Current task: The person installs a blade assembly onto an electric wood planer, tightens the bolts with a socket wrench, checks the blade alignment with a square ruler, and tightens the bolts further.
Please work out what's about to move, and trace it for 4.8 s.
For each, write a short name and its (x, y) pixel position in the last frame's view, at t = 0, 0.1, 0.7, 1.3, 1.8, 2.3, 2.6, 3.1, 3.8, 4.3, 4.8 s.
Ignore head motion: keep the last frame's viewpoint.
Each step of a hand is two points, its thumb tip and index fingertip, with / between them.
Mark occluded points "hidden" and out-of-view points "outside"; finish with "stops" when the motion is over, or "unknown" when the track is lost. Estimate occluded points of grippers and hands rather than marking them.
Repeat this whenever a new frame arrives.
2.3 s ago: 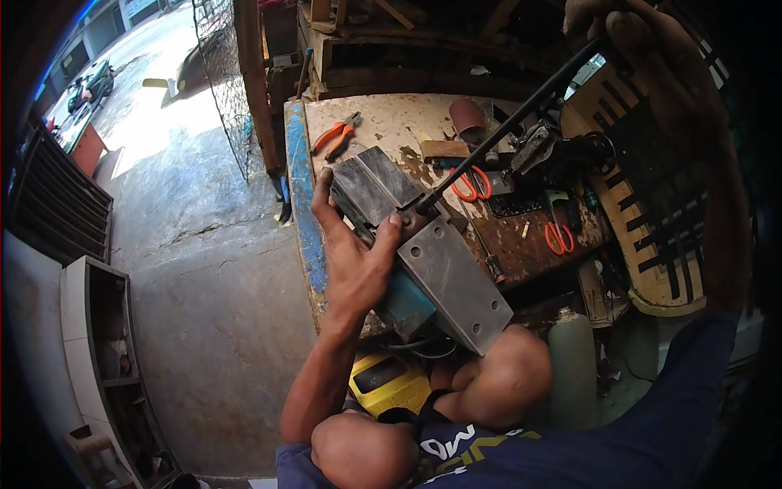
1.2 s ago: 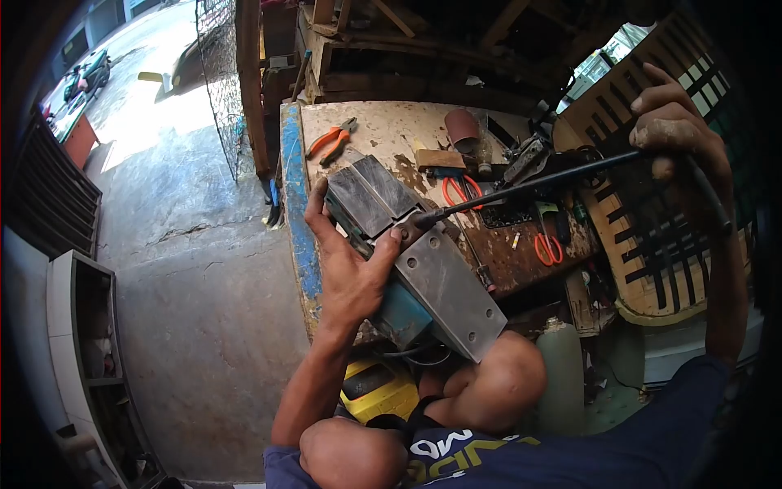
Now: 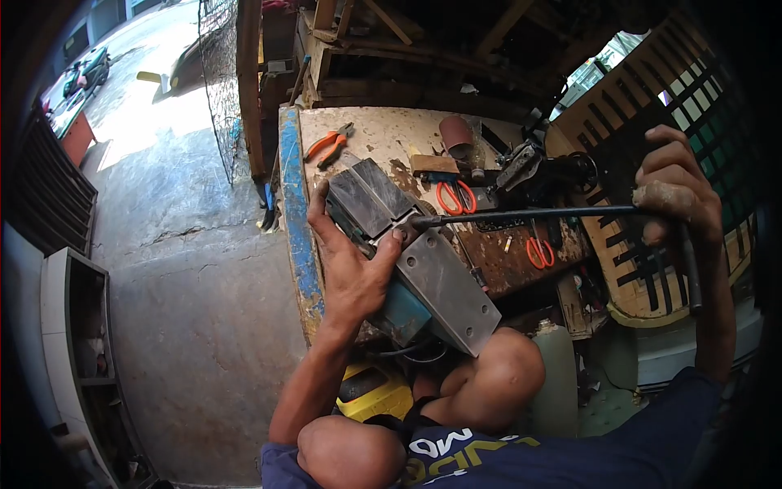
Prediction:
black T-handle socket wrench: (562, 211) (560, 203) (574, 204) (564, 225) (557, 201) (555, 204) (559, 205) (566, 206) (558, 202) (553, 168) (557, 181)
left hand: (391, 232)/(322, 182) (390, 231)/(322, 181) (398, 228)/(335, 174) (397, 228)/(336, 179) (392, 224)/(332, 174) (395, 223)/(337, 173) (403, 214)/(353, 168) (389, 218)/(346, 172) (394, 219)/(347, 166) (390, 218)/(347, 171) (387, 219)/(344, 172)
right hand: (635, 233)/(641, 189) (637, 210)/(640, 188) (667, 206)/(660, 205) (639, 253)/(644, 211) (638, 220)/(635, 179) (635, 197)/(642, 190) (650, 190)/(648, 203) (659, 199)/(657, 192) (641, 228)/(639, 169) (628, 146)/(628, 131) (659, 146)/(649, 148)

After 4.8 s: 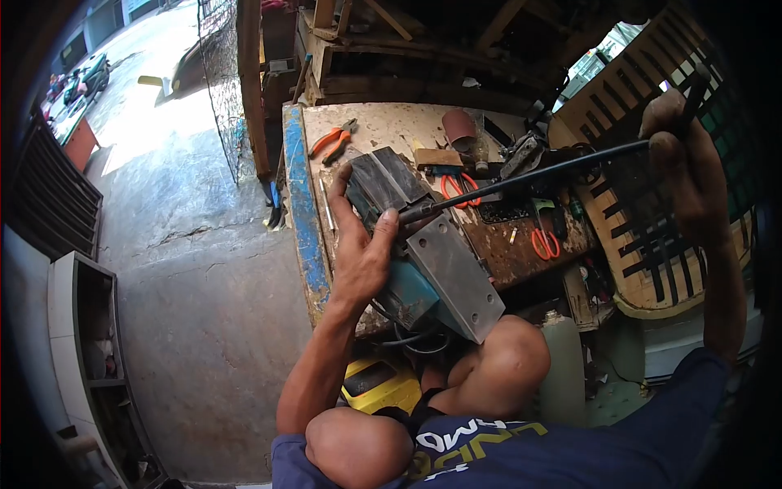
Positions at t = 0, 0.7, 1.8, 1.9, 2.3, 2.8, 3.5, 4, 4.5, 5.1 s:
teal electric wood planer: (417, 251) (419, 250) (425, 261) (427, 261) (398, 259) (415, 260) (459, 221) (469, 251) (456, 248) (464, 251)
black T-handle socket wrench: (556, 169) (532, 133) (649, 195) (639, 188) (584, 174) (462, 201) (491, 225) (514, 234) (539, 244) (533, 272)
left hand: (392, 211)/(348, 166) (390, 211)/(349, 171) (408, 209)/(363, 160) (415, 210)/(366, 159) (389, 207)/(345, 160) (431, 203)/(400, 153) (477, 221)/(453, 185) (485, 218)/(464, 180) (468, 224)/(438, 169) (470, 230)/(449, 172)
right hand: (655, 130)/(646, 134) (604, 108)/(603, 84) (669, 190)/(665, 199) (661, 185)/(659, 194) (606, 179)/(598, 192) (472, 213)/(473, 210) (488, 243)/(487, 222) (489, 233)/(489, 223) (567, 268)/(566, 276) (570, 282)/(579, 289)

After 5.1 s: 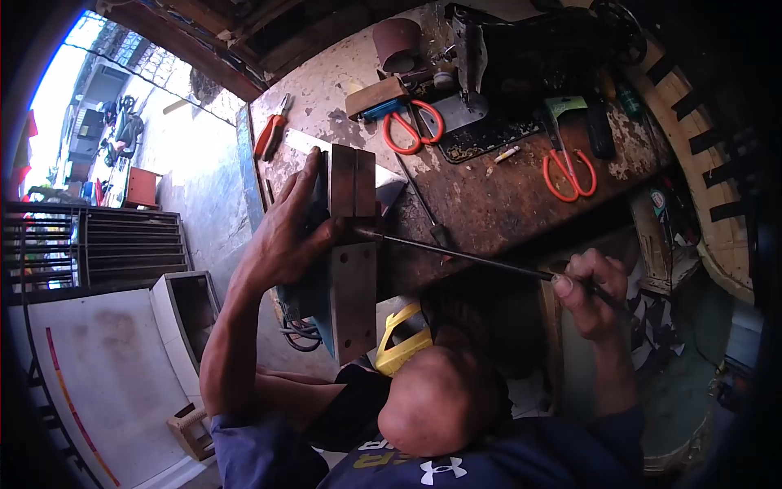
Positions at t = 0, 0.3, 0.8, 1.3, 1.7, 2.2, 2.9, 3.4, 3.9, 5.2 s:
teal electric wood planer: (342, 254) (342, 253) (340, 252) (336, 245) (329, 229) (324, 224) (327, 254) (325, 245) (320, 227) (332, 233)
black T-handle socket wrench: (483, 260) (488, 229) (487, 192) (469, 183) (462, 193) (472, 192) (464, 206) (442, 188) (459, 198) (467, 208)
left hand: (343, 226)/(312, 151) (337, 225)/(311, 150) (336, 225)/(309, 150) (328, 225)/(305, 152) (325, 227)/(312, 157) (326, 224)/(312, 155) (320, 242)/(315, 164) (319, 242)/(317, 162) (319, 242)/(311, 164) (328, 235)/(316, 161)
right hand: (556, 279)/(583, 288) (565, 241)/(596, 239) (548, 196)/(569, 169) (529, 124)/(559, 158) (523, 114)/(541, 151) (529, 117)/(534, 148) (529, 211)/(546, 199) (511, 148)/(548, 165) (528, 120)/(539, 156) (525, 213)/(561, 188)

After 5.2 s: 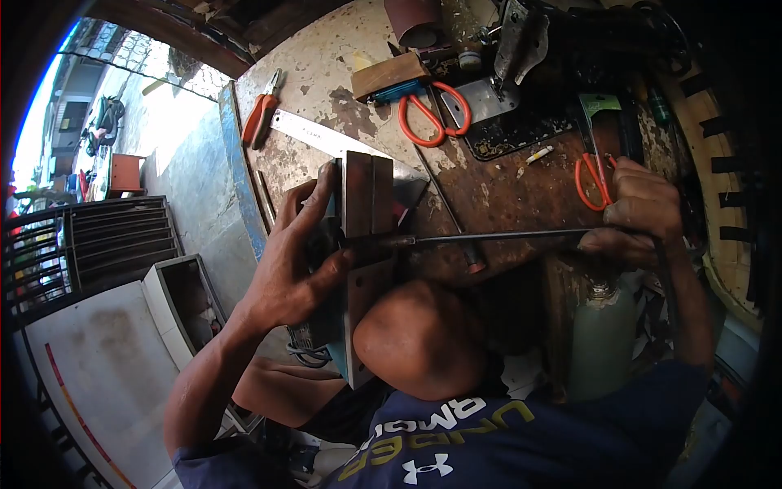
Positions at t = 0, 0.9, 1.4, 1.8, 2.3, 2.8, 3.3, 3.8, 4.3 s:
teal electric wood planer: (354, 259) (352, 238) (352, 237) (350, 265) (355, 270) stops
black T-handle socket wrench: (513, 235) (511, 226) (515, 228) (553, 245) (555, 262) (554, 265) (546, 265) (540, 265) (504, 255)
left hand: (350, 262)/(328, 166) (339, 259)/(332, 165) (339, 257)/(329, 166) (337, 262)/(321, 167) (343, 249)/(328, 170) (343, 245)/(328, 172) (345, 250)/(326, 180) (348, 269)/(325, 184) (340, 247)/(317, 183)
right hand: (578, 252)/(614, 227) (599, 172)/(619, 197) (600, 167)/(613, 202) (659, 191)/(658, 232) (658, 208)/(654, 241) (649, 215)/(641, 249) (643, 216)/(638, 252) (634, 215)/(631, 251) (581, 270)/(614, 270)

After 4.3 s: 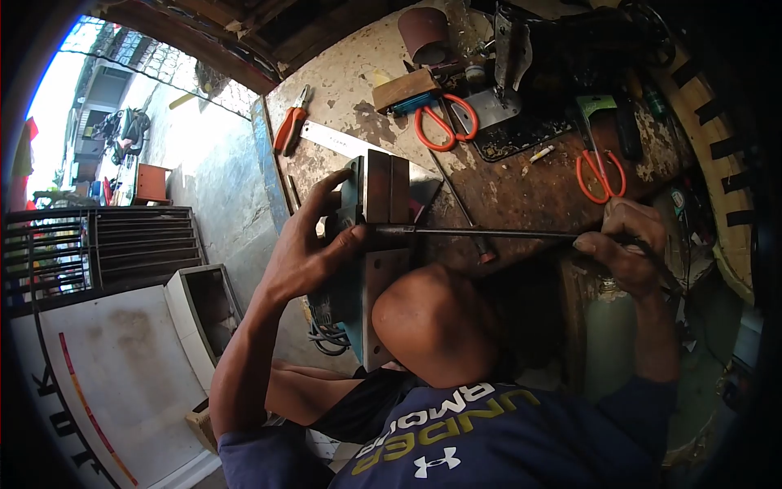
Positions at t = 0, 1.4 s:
black T-handle socket wrench: (507, 233) (493, 213)
right hand: (577, 241)/(611, 244) (578, 214)/(611, 206)

